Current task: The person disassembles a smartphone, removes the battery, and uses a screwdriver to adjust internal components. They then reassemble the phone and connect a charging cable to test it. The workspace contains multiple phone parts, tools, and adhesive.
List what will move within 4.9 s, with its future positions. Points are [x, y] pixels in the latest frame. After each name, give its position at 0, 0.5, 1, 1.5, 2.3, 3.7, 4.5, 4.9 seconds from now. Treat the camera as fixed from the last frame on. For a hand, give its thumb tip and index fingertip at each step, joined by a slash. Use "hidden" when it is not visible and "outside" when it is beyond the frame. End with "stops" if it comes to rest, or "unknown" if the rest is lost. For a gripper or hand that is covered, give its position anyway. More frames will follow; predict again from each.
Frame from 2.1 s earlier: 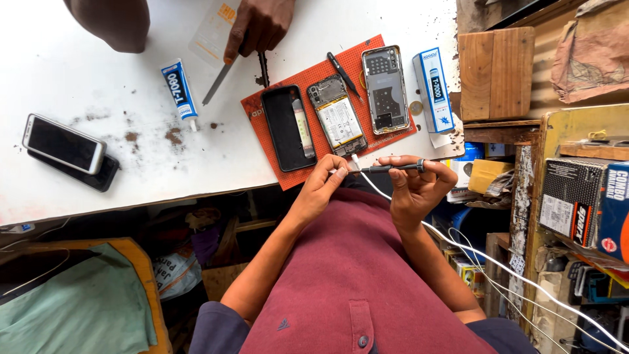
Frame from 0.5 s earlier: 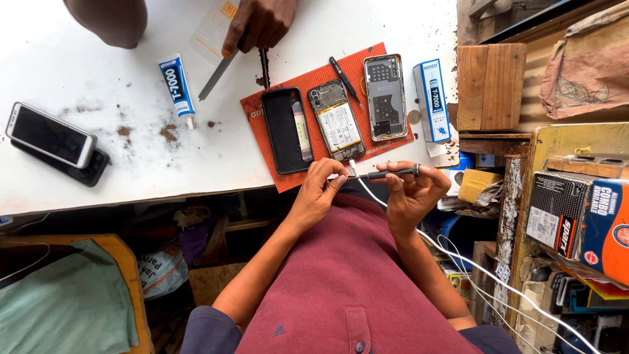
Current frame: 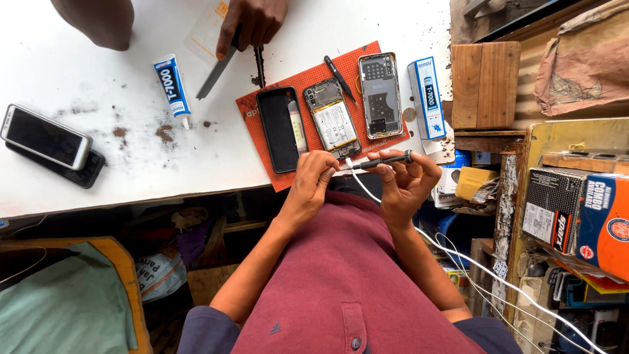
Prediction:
gray precision screwdriver: [381, 162] [382, 154] [360, 154] [355, 158] [354, 167] [341, 167] [329, 127] [286, 107]
black phone case: [282, 130] [282, 130] [282, 130] [282, 130] [282, 130] [276, 131] [279, 143] [279, 146]
left hand: [333, 169]/[334, 167] [338, 164]/[337, 161] [336, 161]/[336, 155] [319, 166]/[335, 155] [283, 142]/[287, 137] [265, 130]/[252, 121] [263, 132]/[255, 120] [264, 135]/[256, 126]
right hand: [383, 166]/[413, 153] [385, 158]/[416, 147] [358, 159]/[378, 147] [352, 164]/[367, 157] [342, 170]/[361, 168] [335, 175]/[353, 169] [342, 131]/[364, 126] [299, 108]/[316, 102]

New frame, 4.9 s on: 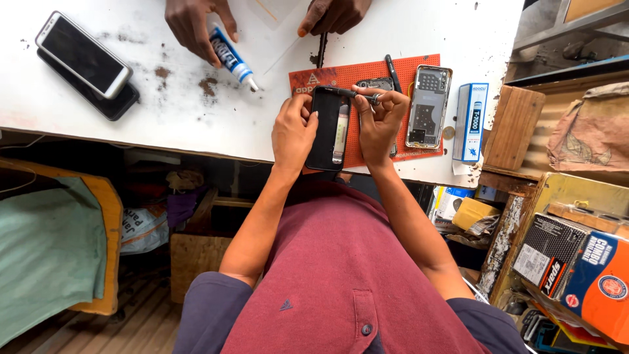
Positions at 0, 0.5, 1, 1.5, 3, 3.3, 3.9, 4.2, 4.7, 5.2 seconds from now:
gray precision screwdriver: [349, 93] [353, 98] [349, 96] [348, 94] [336, 92] [347, 91] [333, 114] [338, 113] [329, 118] [331, 114]
left hand: [315, 114]/[311, 103] [316, 114]/[311, 104] [315, 114]/[311, 102] [315, 114]/[311, 102] [315, 130]/[308, 104] [312, 128]/[308, 109] [320, 124]/[306, 106] [323, 124]/[311, 107] [319, 125]/[308, 109] [320, 128]/[309, 110]
right hand: [361, 99]/[380, 97] [365, 101]/[382, 100] [360, 98]/[378, 98] [359, 96]/[376, 94] [342, 83]/[355, 64] [347, 99]/[352, 76] [324, 122]/[326, 111] [330, 120]/[333, 114] stops

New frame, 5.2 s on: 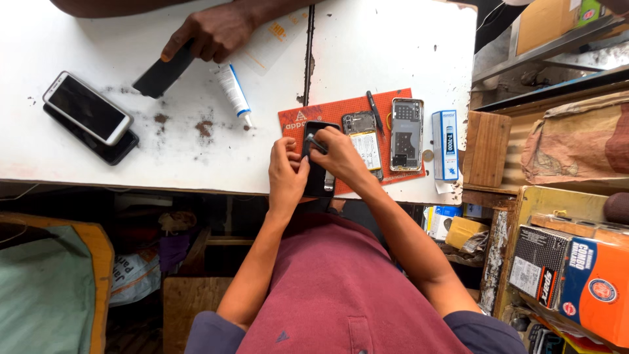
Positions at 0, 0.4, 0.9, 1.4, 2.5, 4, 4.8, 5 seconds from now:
gray precision screwdriver: [314, 144] [371, 107] [361, 113] [362, 107] [383, 111] [364, 106] [369, 104] [371, 103]
left hand: [306, 157]/[294, 141] [260, 154]/[251, 148] [265, 154]/[256, 148] [263, 154]/[257, 147] [265, 154]/[263, 154] stops
right hand: [312, 150]/[319, 147] [365, 116]/[370, 115] [354, 116]/[359, 114] [358, 111]/[359, 107] [369, 112]/[394, 107] [366, 110]/[374, 102] stops

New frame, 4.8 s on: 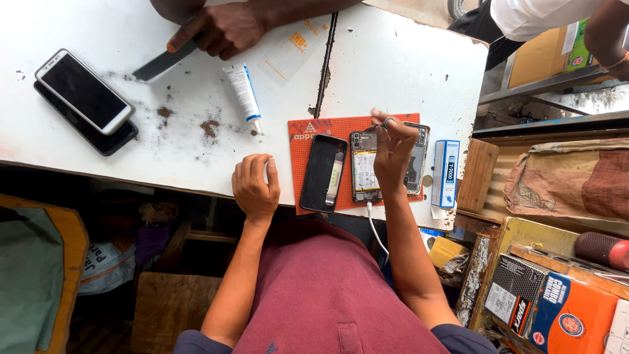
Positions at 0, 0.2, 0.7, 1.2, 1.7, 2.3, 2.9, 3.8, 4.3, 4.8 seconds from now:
gray precision screwdriver: [383, 125] [386, 124] [388, 129] [382, 121] [420, 130] [511, 316] [559, 160] outside [491, 206] [378, 214]
left hand: [270, 159]/[269, 159] [271, 159]/[269, 160] [270, 159]/[269, 161] [271, 158]/[270, 160] [270, 156]/[270, 156] [274, 152]/[271, 154] [266, 148]/[266, 156] [265, 149]/[263, 159] [266, 154]/[264, 151] [290, 160]/[281, 156]
right hand: [377, 130]/[389, 129] [377, 129]/[391, 128] [379, 128]/[392, 127] [375, 129]/[390, 120] [404, 129]/[440, 123] [497, 262]/[502, 251] [560, 138]/[599, 70] [599, 194]/[612, 150] [473, 185]/[470, 155] [377, 219]/[374, 204]

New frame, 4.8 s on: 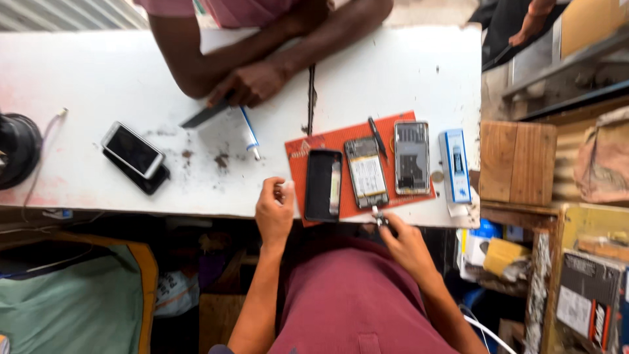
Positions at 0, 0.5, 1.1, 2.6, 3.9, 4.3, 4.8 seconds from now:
gray precision screwdriver: [382, 222] [384, 223] [395, 220] [328, 213] [346, 175] stops
black phone case: [322, 185] [322, 185] [322, 185] [329, 186] [308, 178] stops
folded banknote: [335, 188] [337, 196] [309, 190] [268, 189] stops
left hand: [290, 185]/[282, 183] [340, 174]/[332, 168] [302, 166]/[299, 167] [315, 196]/[308, 192] [300, 188]/[291, 183] [303, 189]/[296, 184] [339, 201]/[336, 196]
right hand: [381, 227]/[378, 213] [378, 223]/[378, 214] [390, 223]/[387, 212] [336, 215]/[338, 206] [352, 195]/[348, 178] [420, 200]/[438, 184] [409, 196]/[434, 172]

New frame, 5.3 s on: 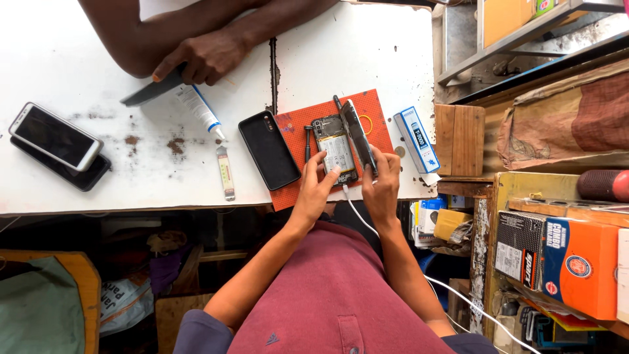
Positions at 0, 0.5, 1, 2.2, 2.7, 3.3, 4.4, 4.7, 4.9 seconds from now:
opened smartphone with exposed battery: [334, 150] [336, 151] [336, 153] [337, 167] [342, 166] [341, 165] [331, 180] stops
phone back cover: [359, 140] [369, 144] [367, 144] [392, 164] [378, 165] [376, 163] [370, 138] stops
left hand: [335, 170]/[324, 153] [329, 163]/[321, 152] [340, 167]/[324, 141] [339, 172]/[343, 152] [347, 172]/[348, 151] [347, 174]/[345, 150] [344, 181]/[339, 159] stops
right hand: [368, 166]/[371, 146] [374, 169]/[381, 155] [375, 172]/[380, 160] [396, 205]/[409, 165] [383, 204]/[391, 170] [382, 197]/[391, 167] [368, 162]/[366, 153] [368, 164]/[364, 154] [374, 159]/[371, 148]

